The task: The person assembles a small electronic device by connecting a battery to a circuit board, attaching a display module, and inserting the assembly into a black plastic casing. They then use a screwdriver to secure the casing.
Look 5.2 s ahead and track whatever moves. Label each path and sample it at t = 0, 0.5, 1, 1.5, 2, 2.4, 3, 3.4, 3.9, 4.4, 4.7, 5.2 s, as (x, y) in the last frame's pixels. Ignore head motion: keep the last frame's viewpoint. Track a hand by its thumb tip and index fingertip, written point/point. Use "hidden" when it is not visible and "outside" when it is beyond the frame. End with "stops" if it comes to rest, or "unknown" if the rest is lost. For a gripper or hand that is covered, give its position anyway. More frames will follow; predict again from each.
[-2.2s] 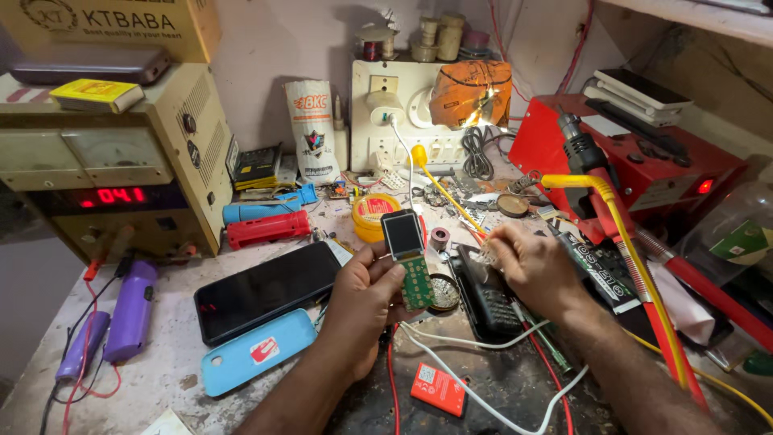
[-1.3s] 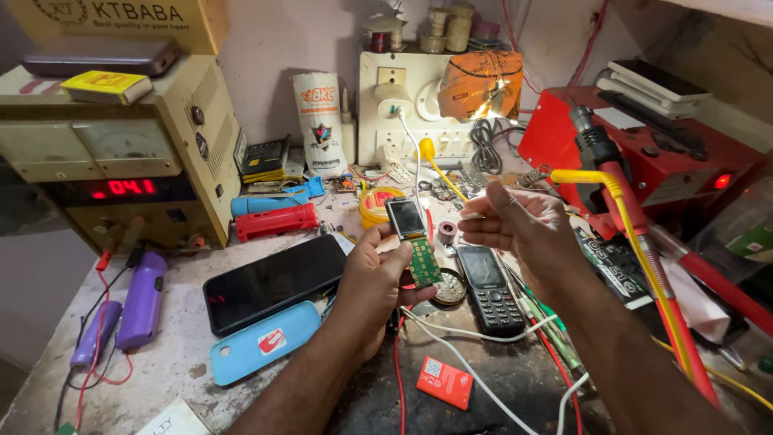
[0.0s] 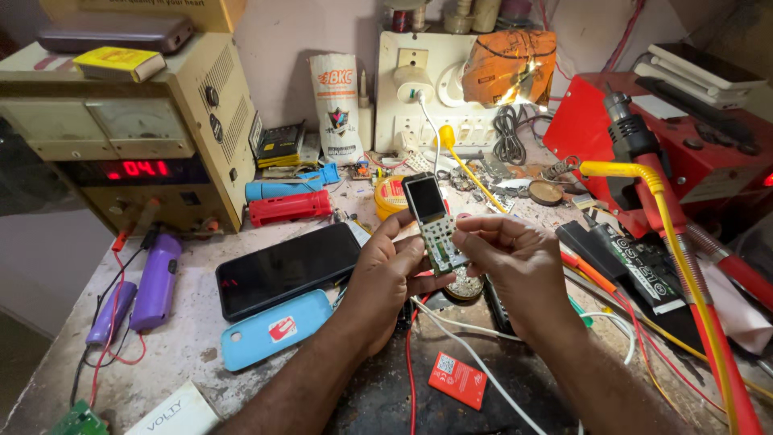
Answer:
white keypad membrane: (442, 240) (442, 246) (443, 245) (441, 253) (450, 254) (444, 256) stops
left hand: (420, 238)/(430, 212) (427, 244)/(430, 213) (428, 256)/(429, 215) (427, 248)/(425, 217) (426, 255)/(429, 217) (437, 256)/(438, 219) stops
right hand: (458, 240)/(457, 228) (460, 240)/(457, 230) (461, 237)/(458, 229) (449, 246)/(449, 227) (464, 235)/(459, 242) (458, 241)/(454, 244) stops

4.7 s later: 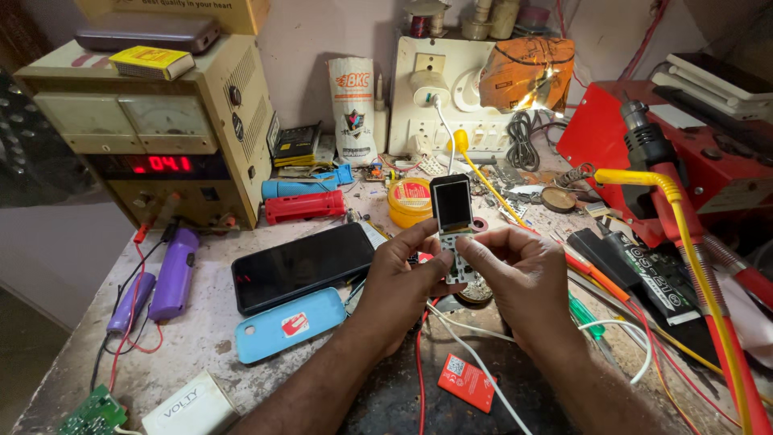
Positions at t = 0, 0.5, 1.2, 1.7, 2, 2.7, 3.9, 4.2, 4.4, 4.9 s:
right hand: (465, 243)/(464, 246) (464, 244)/(466, 249) (470, 243)/(466, 236) (468, 244)/(467, 226) (463, 247)/(467, 235) (473, 234)/(474, 243) (476, 234)/(476, 242) (476, 234)/(478, 240) (474, 234)/(476, 233) (475, 238)/(465, 247)

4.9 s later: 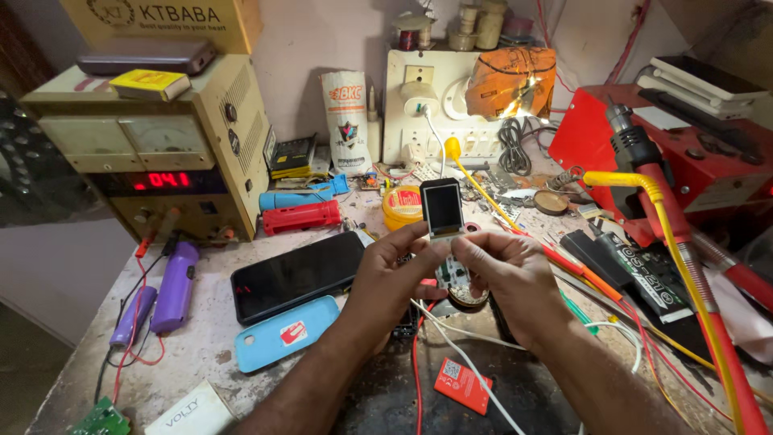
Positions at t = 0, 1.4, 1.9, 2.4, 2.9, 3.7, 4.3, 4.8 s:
green phone circuit board with display: (446, 236) (435, 226) (439, 225) (440, 226) (447, 224) (453, 229) (491, 209) (494, 214)
white keypad membrane: (451, 265) (439, 250) (441, 248) (442, 249) (448, 247) (460, 252) hidden hidden
black plastic phone casing frame: (405, 324) (405, 324) (405, 324) (405, 324) (405, 324) (405, 324) (410, 299) (409, 300)
white charging cable: (472, 367) (472, 367) (472, 367) (472, 367) (472, 367) (467, 361) (487, 359) (487, 359)
left hand: (441, 253)/(437, 228) (428, 251)/(446, 244) (439, 264)/(444, 242) (441, 269)/(447, 238) (442, 275)/(420, 214) (407, 301)/(391, 282) (418, 282)/(389, 224) (418, 315)/(396, 233)
right hand: (461, 244)/(452, 253) (457, 257)/(446, 241) (451, 270)/(444, 243) (453, 258)/(445, 242) (455, 261)/(444, 246) (467, 249)/(454, 244) (504, 227)/(487, 219) (495, 242)/(468, 223)

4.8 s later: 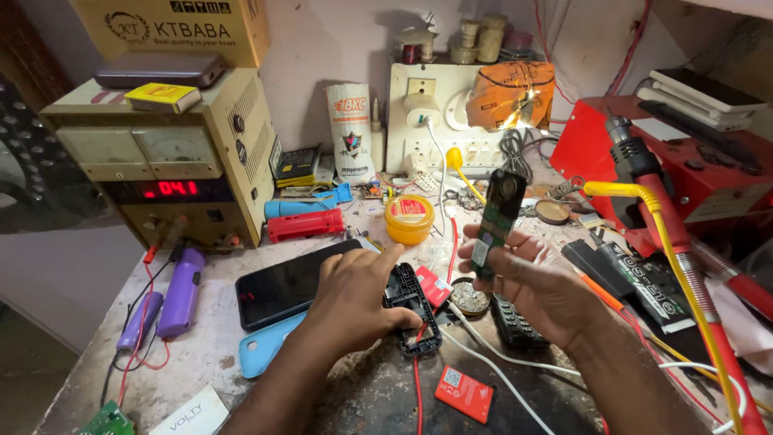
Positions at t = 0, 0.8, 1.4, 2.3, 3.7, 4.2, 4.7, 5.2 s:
green phone circuit board with display: (496, 225) (464, 248) (430, 259) (424, 267) (421, 258) (442, 300) stops
white keypad membrane: hidden hidden (448, 276) (444, 279) (447, 255) (432, 273) (439, 274) (441, 277)
black plastic phone casing frame: (412, 309) (400, 280) (402, 272) (413, 274) (421, 273) (443, 301) stops
left hand: (421, 324)/(399, 242) (395, 250)/(391, 229) (353, 230)/(385, 215) (394, 241)/(406, 222) (404, 241)/(402, 233) (435, 266)/(432, 252) (439, 275)/(438, 247) (441, 277)/(442, 251)
right hand: (497, 253)/(471, 233) (500, 266)/(452, 254) (433, 297)/(447, 258) (422, 301)/(443, 254) (468, 281)/(457, 236) (462, 278)/(455, 262) (462, 272)/(455, 251) (467, 266)/(463, 259)

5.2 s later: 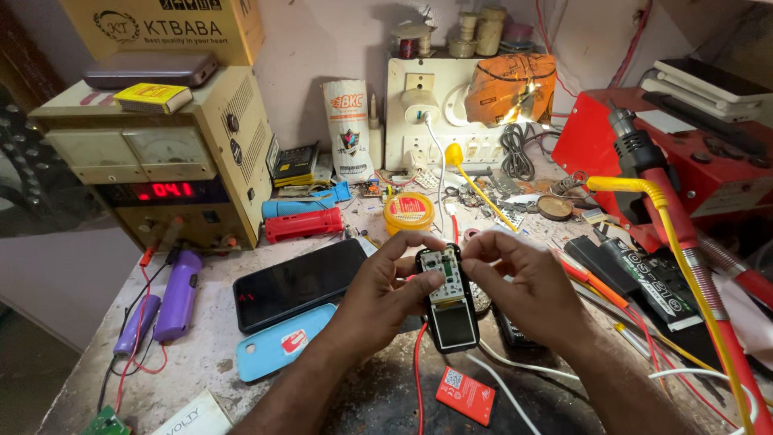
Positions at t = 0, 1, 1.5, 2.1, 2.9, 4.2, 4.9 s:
green phone circuit board with display: (448, 301) (445, 299) (441, 301) (442, 303) (439, 312) (440, 280) (443, 288)
black plastic phone casing frame: (448, 300) (445, 299) (442, 301) (442, 303) (441, 312) (442, 277) (443, 286)
right hand: (468, 264)/(464, 257) (464, 265)/(461, 270) (467, 264)/(462, 259) (460, 266)/(462, 270) (465, 264)/(457, 270) (457, 274)/(448, 256) (462, 263)/(456, 248)

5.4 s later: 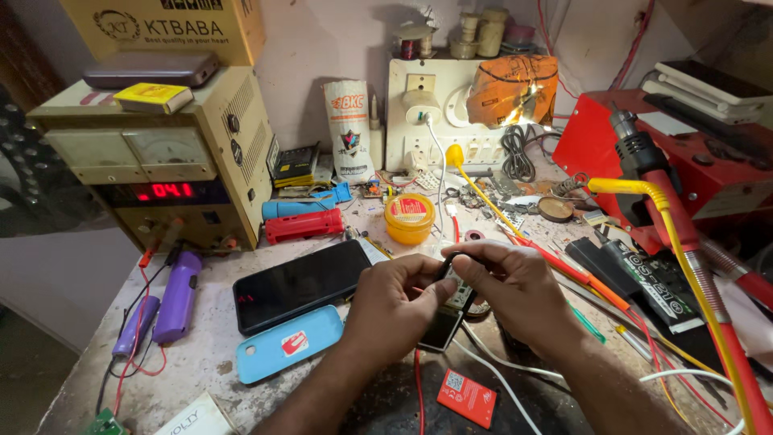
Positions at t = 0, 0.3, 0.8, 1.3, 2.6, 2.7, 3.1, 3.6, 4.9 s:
green phone circuit board with display: (448, 308) (449, 300) (449, 257) (450, 264) (419, 250) (421, 249) (418, 251) (419, 243) (449, 283)
white keypad membrane: (458, 290) (460, 286) (476, 259) (476, 267) (437, 267) (437, 267) (433, 273) (433, 264) (424, 297)
black plastic phone casing frame: (448, 307) (448, 298) (449, 256) (450, 264) (419, 250) (421, 249) (418, 251) (419, 243) (450, 284)
left hand: (453, 284)/(451, 279) (445, 278)/(447, 264) (409, 247)/(426, 244) (404, 242)/(427, 251) (429, 267)/(428, 252) (428, 266)/(425, 249) (428, 267)/(424, 252) (428, 260)/(429, 245) (445, 286)/(458, 265)
right hand: (458, 267)/(448, 256) (471, 254)/(463, 251) (467, 261)/(463, 245) (467, 263)/(457, 251) (440, 286)/(433, 258) (453, 277)/(439, 259) (450, 274)/(431, 266) (446, 276)/(427, 253) (494, 250)/(472, 239)

